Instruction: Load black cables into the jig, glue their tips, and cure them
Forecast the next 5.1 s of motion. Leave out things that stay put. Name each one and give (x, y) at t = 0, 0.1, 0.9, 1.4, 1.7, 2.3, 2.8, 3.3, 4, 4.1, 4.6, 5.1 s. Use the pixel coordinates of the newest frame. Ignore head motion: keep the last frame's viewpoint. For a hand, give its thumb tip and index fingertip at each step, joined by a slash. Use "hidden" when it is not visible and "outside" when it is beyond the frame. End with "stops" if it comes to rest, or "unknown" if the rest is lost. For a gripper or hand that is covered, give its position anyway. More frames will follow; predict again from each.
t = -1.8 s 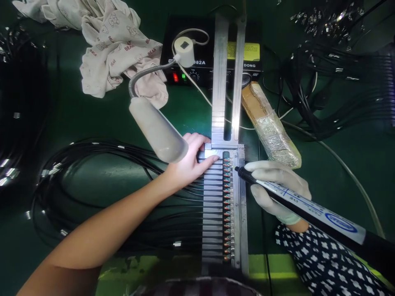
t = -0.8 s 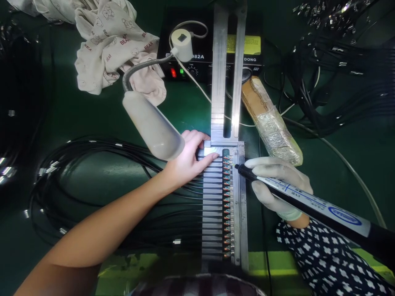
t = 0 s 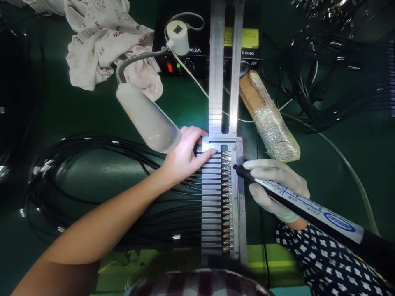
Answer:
black glue dispenser pen with white label: (310, 210) (308, 210) (308, 211) (308, 209) (308, 220) (308, 215) (309, 214) (311, 220) (308, 225) (309, 227) (307, 223) (312, 240)
right hand: (248, 183)/(252, 177) (248, 181)/(252, 176) (248, 183)/(252, 178) (249, 181)/(252, 175) (250, 190)/(254, 183) (249, 189)/(253, 183) (252, 189)/(254, 183) (252, 192)/(257, 184) (250, 196)/(254, 190) (251, 197)/(254, 192) (249, 194)/(252, 187) (253, 207)/(257, 200)

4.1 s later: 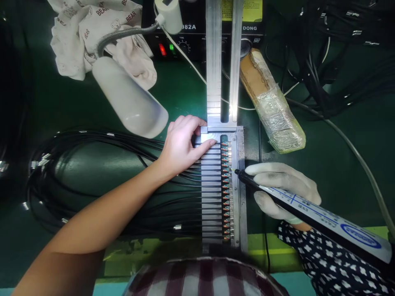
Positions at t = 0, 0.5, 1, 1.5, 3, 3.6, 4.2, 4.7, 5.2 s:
black glue dispenser pen with white label: (314, 218) (312, 214) (317, 231) (313, 225) (324, 236) (313, 229) (315, 232) (313, 228) (315, 244)
right hand: (252, 188)/(255, 182) (250, 184)/(253, 177) (254, 198)/(258, 191) (252, 194)/(256, 188) (259, 200)/(262, 195) (251, 198)/(255, 191) (253, 200)/(256, 196) (252, 197)/(255, 191) (254, 209)/(258, 205)

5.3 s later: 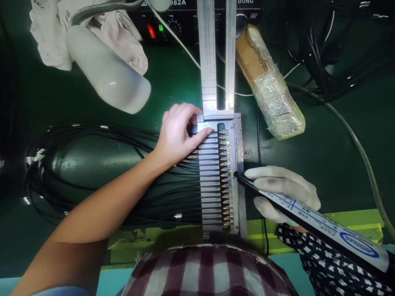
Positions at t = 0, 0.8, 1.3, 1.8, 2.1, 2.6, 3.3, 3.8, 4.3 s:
black glue dispenser pen with white label: (313, 223) (335, 197) (372, 200) (364, 256) (331, 275) (320, 283) (312, 271) (313, 271) (311, 266)
single black cable: hidden hidden (103, 192) (92, 203) (95, 204) (91, 209) (92, 211) (88, 212) (95, 210)
left hand: (211, 130)/(201, 119) (210, 130)/(202, 111) (198, 176)/(199, 174) (191, 193)/(200, 186) (191, 207)/(200, 203) (210, 227)/(221, 230) (207, 231)/(223, 241) (215, 226)/(221, 231) (208, 225)/(222, 233)
right hand: (250, 193)/(253, 186) (291, 186)/(287, 175) (335, 180)/(318, 173) (277, 210)/(295, 192) (248, 218)/(262, 216) (243, 227)/(258, 230) (242, 226)/(256, 228) (240, 225)/(255, 224) (239, 225)/(252, 221)

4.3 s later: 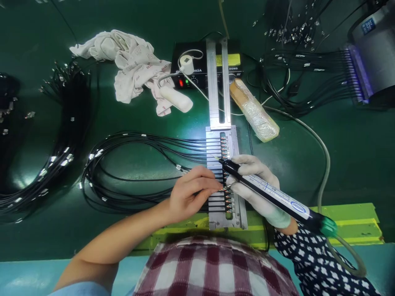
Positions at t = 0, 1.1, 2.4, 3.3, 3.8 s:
black glue dispenser pen with white label: (275, 197) (272, 194) (290, 184) outside outside
plastic-wrapped brown block: (254, 111) (254, 111) (254, 111) (258, 111) (253, 139)
single black cable: (139, 180) (138, 180) (154, 161) (126, 184) (126, 184)
left hand: (213, 189)/(222, 188) (214, 183)/(221, 180) (160, 115)/(164, 117) (254, 137)/(275, 128) (229, 139)/(220, 124)
right hand: (233, 184)/(240, 175) (232, 183)/(238, 174) (253, 172)/(260, 162) (389, 151)/(386, 136) outside

